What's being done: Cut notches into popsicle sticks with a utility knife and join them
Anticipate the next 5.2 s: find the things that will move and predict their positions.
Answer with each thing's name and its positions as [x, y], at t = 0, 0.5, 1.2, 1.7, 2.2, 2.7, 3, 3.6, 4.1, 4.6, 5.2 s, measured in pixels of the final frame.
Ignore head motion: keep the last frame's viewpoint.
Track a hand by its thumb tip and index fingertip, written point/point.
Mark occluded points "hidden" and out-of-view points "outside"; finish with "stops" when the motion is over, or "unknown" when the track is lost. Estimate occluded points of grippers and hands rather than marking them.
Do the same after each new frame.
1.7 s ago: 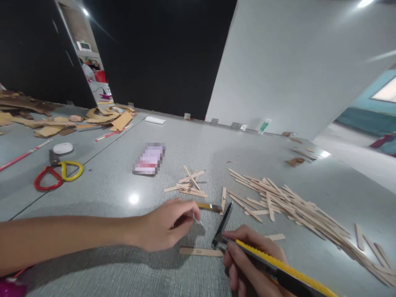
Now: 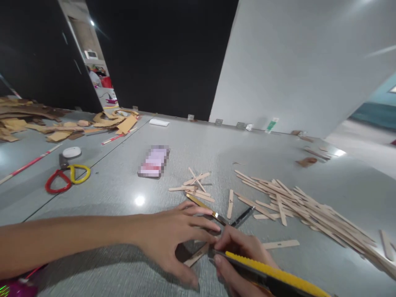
large yellow and black utility knife: [272, 278] [264, 280] [263, 281] [271, 278] [275, 272] [280, 271] [281, 278] [278, 287] [270, 296] [276, 296] [297, 244]
wooden popsicle stick: [198, 255] [201, 262] [200, 265] [200, 262] [200, 264] [210, 264] [209, 264] [211, 266] [210, 264] [210, 264] [217, 268]
left hand: outside/[221, 247] outside/[218, 254] outside/[222, 254] outside/[224, 251] outside/[218, 258] [199, 270]/[201, 263] [201, 255]/[201, 258] [200, 251]/[200, 256] [189, 242]/[194, 251] [189, 244]/[194, 251] [199, 254]/[198, 260]
right hand: [216, 251]/[218, 256] [213, 253]/[216, 267] [213, 257]/[213, 263] [211, 254]/[216, 260] [216, 267]/[217, 248] [217, 250]/[226, 260] [215, 255]/[216, 264] [216, 259]/[213, 270] [212, 261]/[216, 275] [214, 258]/[218, 272] [235, 219]/[234, 239]

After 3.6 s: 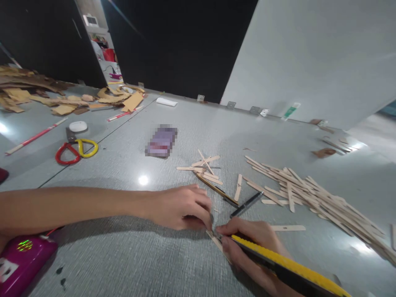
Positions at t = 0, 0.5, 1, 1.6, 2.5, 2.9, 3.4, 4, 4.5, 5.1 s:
large yellow and black utility knife: [286, 267] [277, 274] [283, 275] [314, 232] [313, 256] [301, 268] [287, 262] [281, 255] [276, 262] [288, 264]
wooden popsicle stick: [217, 242] [216, 240] [216, 240] [222, 244] [212, 233] [209, 231] [208, 231] [208, 230] [209, 232] [207, 228]
left hand: [207, 228]/[207, 233] [196, 219]/[201, 228] [196, 221]/[200, 228] [205, 230]/[204, 235] [208, 272]/[215, 233] [208, 265]/[232, 226] [204, 261]/[234, 223] [207, 262]/[233, 223] [207, 256]/[230, 224] [208, 252]/[229, 221]
right hand: [223, 237]/[219, 245] [219, 238]/[222, 250] [222, 235]/[224, 248] [247, 203]/[243, 221] [234, 220]/[235, 237] [226, 234]/[228, 241] [219, 229]/[223, 242] [219, 226]/[219, 235] [218, 229]/[219, 242] [221, 229]/[227, 245]

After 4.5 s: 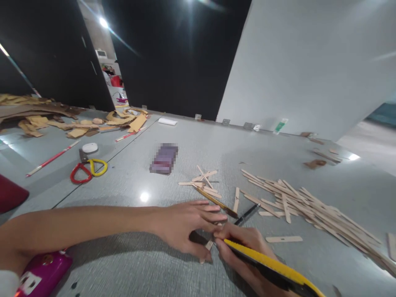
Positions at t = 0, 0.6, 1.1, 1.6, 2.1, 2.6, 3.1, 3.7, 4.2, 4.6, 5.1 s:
large yellow and black utility knife: [271, 268] [281, 269] [282, 264] [280, 262] [281, 268] [282, 273] [292, 253] [284, 268] [273, 266] stops
wooden popsicle stick: [210, 243] [209, 240] [210, 242] [209, 243] [209, 241] [208, 243] [202, 239] [213, 247] [213, 242] stops
left hand: [209, 268]/[230, 235] [210, 263]/[228, 232] [212, 271]/[228, 235] [212, 267]/[227, 233] [210, 264]/[225, 237] [211, 266]/[225, 238] [214, 253]/[222, 229] [207, 231]/[209, 236] stops
right hand: [217, 239]/[220, 252] [221, 238]/[227, 255] [217, 237]/[221, 248] [215, 236]/[217, 246] [215, 238]/[221, 251] [216, 239]/[228, 253] [226, 222]/[231, 240] [221, 237]/[223, 246] [217, 237]/[222, 250] [217, 236]/[223, 253] [216, 234]/[222, 252]

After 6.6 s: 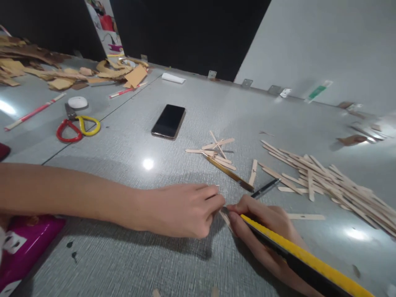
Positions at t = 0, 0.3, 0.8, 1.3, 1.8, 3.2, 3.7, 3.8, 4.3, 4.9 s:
large yellow and black utility knife: [297, 260] [296, 263] [308, 265] [322, 260] [315, 256] [310, 271] [314, 275] [314, 275] [322, 277] [319, 266]
left hand: [208, 211]/[199, 211] [205, 212]/[196, 215] [205, 208]/[196, 214] [206, 210]/[193, 214] [211, 212]/[213, 211] [206, 213]/[206, 209] [204, 209]/[208, 207] [204, 209]/[208, 207] [205, 209]/[209, 207] [207, 210]/[207, 210]
right hand: [230, 212]/[239, 229] [229, 214]/[245, 233] [231, 215]/[251, 233] [243, 208]/[250, 229] [236, 210]/[242, 229] [236, 215]/[251, 234] [234, 219]/[253, 235] [234, 220]/[253, 236] [236, 221]/[251, 237] [236, 213]/[243, 228]

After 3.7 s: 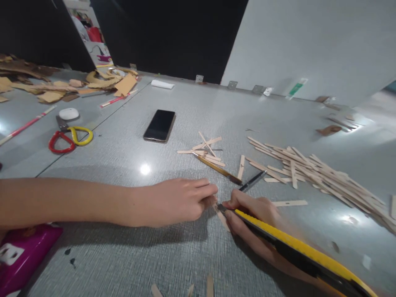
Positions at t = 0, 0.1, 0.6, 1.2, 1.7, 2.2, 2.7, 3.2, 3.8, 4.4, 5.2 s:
large yellow and black utility knife: [294, 251] [294, 251] [300, 250] [297, 242] [295, 241] [297, 243] [302, 240] [303, 227] [306, 256] [319, 223] [293, 237]
wooden popsicle stick: [222, 216] [221, 216] [222, 216] [221, 214] [220, 212] [222, 216] [221, 216] [221, 212] [221, 214] [222, 213] [211, 215]
left hand: [198, 205]/[202, 203] [198, 205]/[202, 203] [199, 205]/[203, 203] [201, 206]/[201, 205] [202, 207]/[199, 205] [200, 205]/[199, 203] [200, 206]/[200, 203] [198, 207]/[201, 205] [200, 205]/[197, 207] [207, 212]/[205, 215] [209, 230]/[224, 208]
right hand: [225, 211]/[242, 222] [225, 212]/[242, 223] [226, 212]/[240, 225] [226, 205]/[234, 217] [219, 200]/[234, 220] [223, 205]/[241, 222] [224, 205]/[241, 224] [228, 199]/[239, 224] [225, 213]/[242, 223] [242, 186]/[244, 201] [223, 207]/[227, 220]

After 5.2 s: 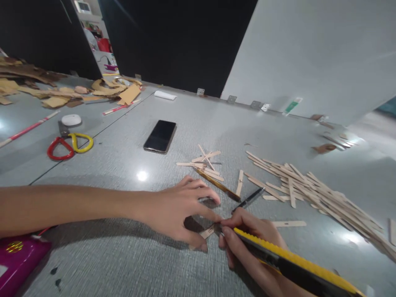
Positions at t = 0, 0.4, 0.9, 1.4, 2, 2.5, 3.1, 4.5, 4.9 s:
large yellow and black utility knife: [291, 263] [287, 264] [284, 264] [278, 269] [291, 274] [294, 270] [285, 277] [303, 254] [321, 255]
wooden popsicle stick: [207, 233] [208, 234] [206, 235] [206, 234] [206, 233] [207, 233] [206, 233] [216, 225] [237, 221]
left hand: [205, 250]/[220, 226] [206, 252]/[222, 226] [207, 250]/[224, 225] [207, 252]/[224, 230] [206, 253]/[225, 228] [206, 253]/[227, 228] [208, 253]/[227, 231] [204, 218]/[202, 219] [222, 258]/[225, 226]
right hand: [220, 225]/[224, 240] [219, 224]/[227, 242] [220, 225]/[230, 245] [221, 228]/[228, 243] [221, 227]/[231, 246] [219, 226]/[230, 248] [218, 228]/[229, 247] [236, 214]/[233, 216] [261, 194]/[253, 194]

